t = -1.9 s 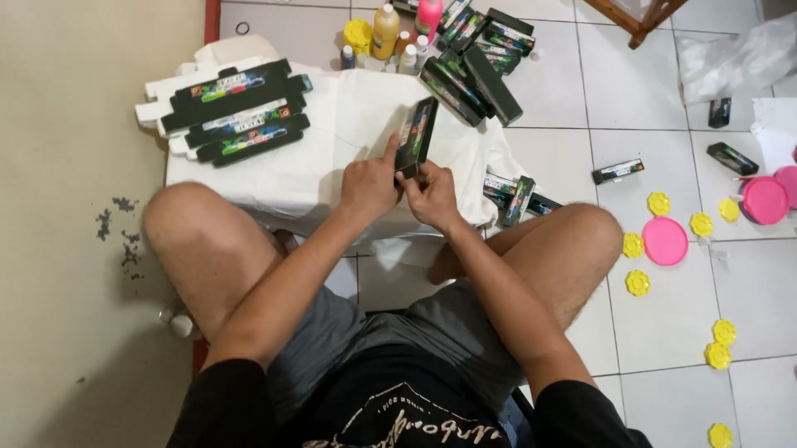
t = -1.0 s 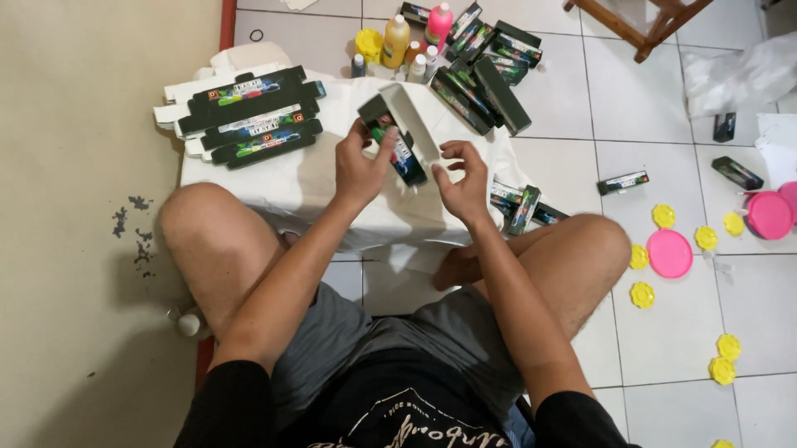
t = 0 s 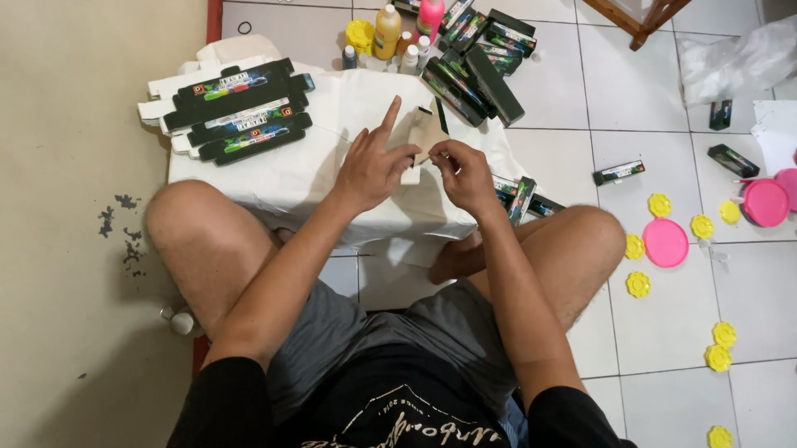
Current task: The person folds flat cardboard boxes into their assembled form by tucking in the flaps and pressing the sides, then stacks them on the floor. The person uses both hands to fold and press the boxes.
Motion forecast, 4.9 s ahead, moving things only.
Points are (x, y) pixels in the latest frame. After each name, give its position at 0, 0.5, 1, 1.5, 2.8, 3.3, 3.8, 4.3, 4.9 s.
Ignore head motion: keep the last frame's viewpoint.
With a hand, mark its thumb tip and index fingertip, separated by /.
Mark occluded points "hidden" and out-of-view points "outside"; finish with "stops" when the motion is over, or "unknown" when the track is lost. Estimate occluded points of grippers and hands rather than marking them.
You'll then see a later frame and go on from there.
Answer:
black printed cardboard box: (425, 134) (412, 138) (400, 130) (396, 135) (407, 133) (418, 133) (418, 138) (418, 131) (418, 118)
left hand: (408, 157)/(418, 153) (415, 160)/(417, 153) (411, 164)/(417, 162) (412, 161)/(421, 154) (412, 172)/(421, 161) (411, 161)/(423, 147) (405, 177)/(421, 147) (406, 177)/(424, 152) (412, 159)/(417, 137)
right hand: (436, 157)/(430, 156) (423, 168)/(415, 161) (429, 160)/(420, 157) (425, 165)/(414, 159) (430, 162)/(424, 155) (438, 159)/(432, 149) (433, 162)/(431, 150) (430, 161)/(424, 158) (432, 163)/(427, 140)

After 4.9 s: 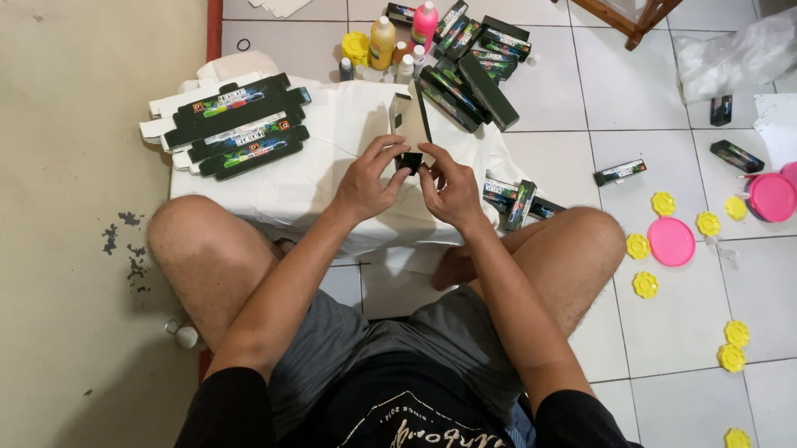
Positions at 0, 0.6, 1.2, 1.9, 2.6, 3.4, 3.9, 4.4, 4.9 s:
black printed cardboard box: (410, 127) (395, 110) (383, 119) (391, 138) (397, 163) (404, 171) (409, 170) (428, 170) (429, 174)
left hand: (406, 167)/(409, 146) (405, 161)/(396, 125) (395, 150)/(390, 145) (350, 115)/(346, 113) (365, 167)/(355, 162) (364, 169)/(364, 167) (362, 172)/(364, 163) (366, 197)/(380, 187) (389, 196)/(378, 166)
right hand: (426, 170)/(419, 148) (423, 161)/(415, 162) (425, 171)/(411, 169) (433, 164)/(425, 168) (441, 173)/(435, 168) (445, 176)/(451, 159) (450, 169)/(460, 147) (394, 199)/(394, 182) (399, 195)/(396, 189)

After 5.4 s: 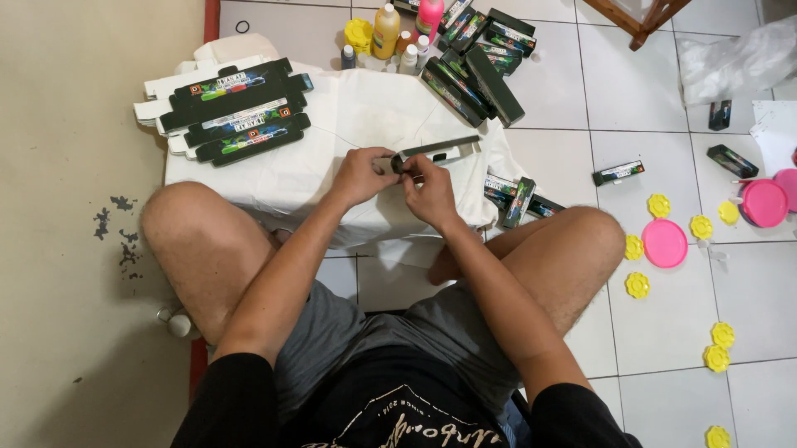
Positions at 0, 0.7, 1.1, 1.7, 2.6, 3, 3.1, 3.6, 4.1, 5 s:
black printed cardboard box: (435, 152) (421, 138) (423, 139) (421, 132) (416, 139) (407, 139) (407, 136) (373, 116) (391, 122) (389, 121)
left hand: (399, 181)/(393, 159) (406, 184)/(398, 153) (403, 183)/(405, 143) (401, 171)/(404, 127) (395, 173)/(398, 119) (375, 170)/(398, 121) (385, 156)/(388, 119) (358, 116)/(365, 116) (397, 125)/(381, 121) (386, 124)/(378, 129)

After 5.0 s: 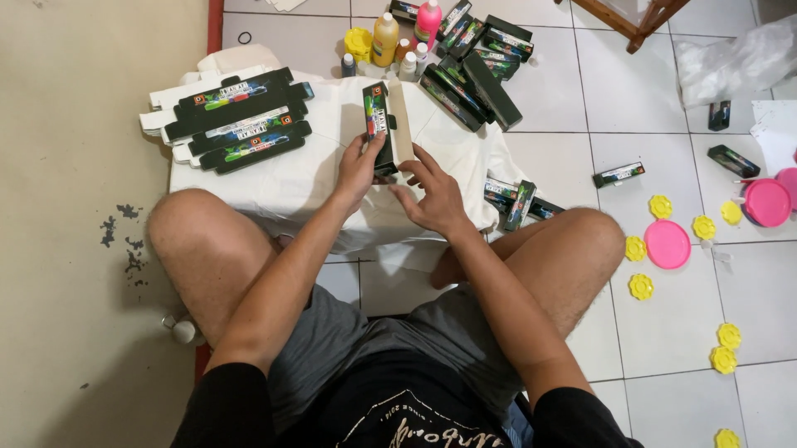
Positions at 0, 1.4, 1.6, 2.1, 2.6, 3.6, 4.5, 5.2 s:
black printed cardboard box: (387, 128) (381, 123) (381, 124) (387, 125) (384, 128) (402, 165) (404, 174) (402, 167)
left hand: (385, 131)/(377, 136) (374, 136)/(384, 146) (376, 138)/(385, 146) (376, 138)/(387, 149) (379, 139)/(387, 151) (368, 164)/(354, 138) (368, 171)/(355, 136) (361, 166)/(350, 140)
right hand: (393, 185)/(401, 170) (414, 173)/(399, 159) (412, 175)/(399, 162) (405, 174)/(403, 165) (410, 172)/(402, 171) (447, 171)/(434, 169) (440, 179)/(455, 152) (447, 175)/(455, 150)

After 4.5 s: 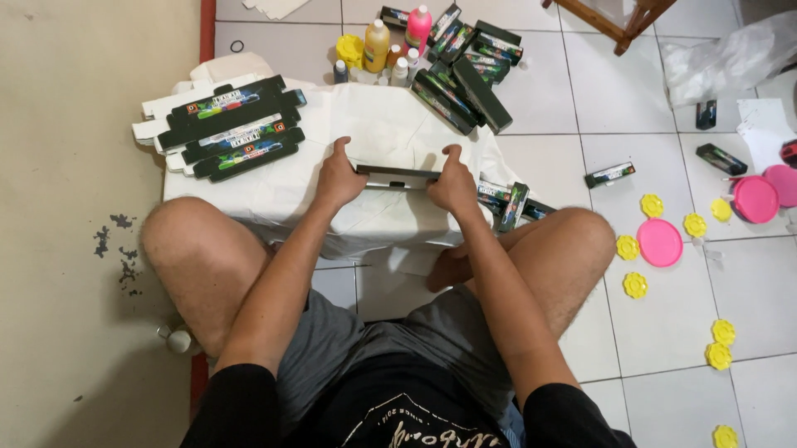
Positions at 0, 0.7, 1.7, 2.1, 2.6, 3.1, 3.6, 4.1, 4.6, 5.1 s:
left hand: (362, 175)/(348, 142) (355, 170)/(343, 146) (350, 158)/(352, 147) (349, 159)/(356, 151) (347, 160)/(363, 154) (352, 168)/(372, 159) (364, 182)/(383, 168) (356, 162)/(360, 155) (357, 166)/(367, 157) (367, 164)/(366, 154)
right hand: (433, 182)/(447, 154) (439, 177)/(447, 153) (436, 174)/(434, 169) (435, 171)/(431, 166) stops

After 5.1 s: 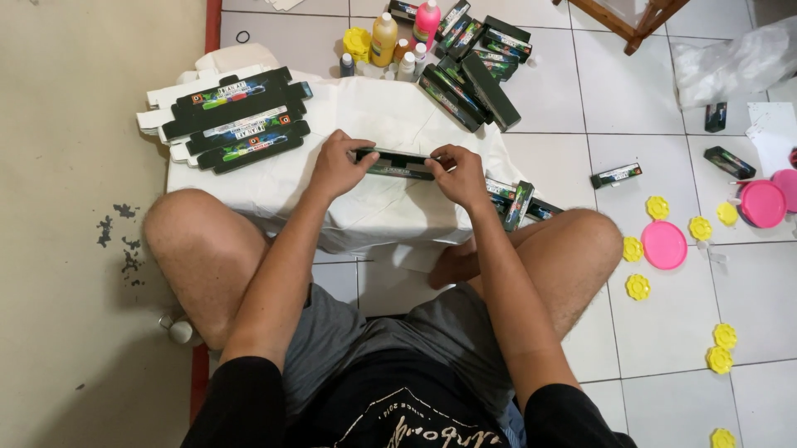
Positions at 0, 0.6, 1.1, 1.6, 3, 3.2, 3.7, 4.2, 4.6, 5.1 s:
left hand: (371, 157)/(371, 146) (379, 168)/(377, 163) (387, 169)/(384, 150) (382, 170)/(396, 143) (382, 170)/(387, 153) (382, 169)/(387, 153) (384, 173)/(386, 154) stops
right hand: (430, 165)/(433, 158) (426, 169)/(432, 163) (430, 174)/(429, 166) (411, 175)/(409, 146) (415, 176)/(408, 158) (416, 175)/(408, 158) (417, 180)/(408, 158) (415, 180)/(408, 159) (415, 179)/(405, 158) (413, 186)/(408, 161)

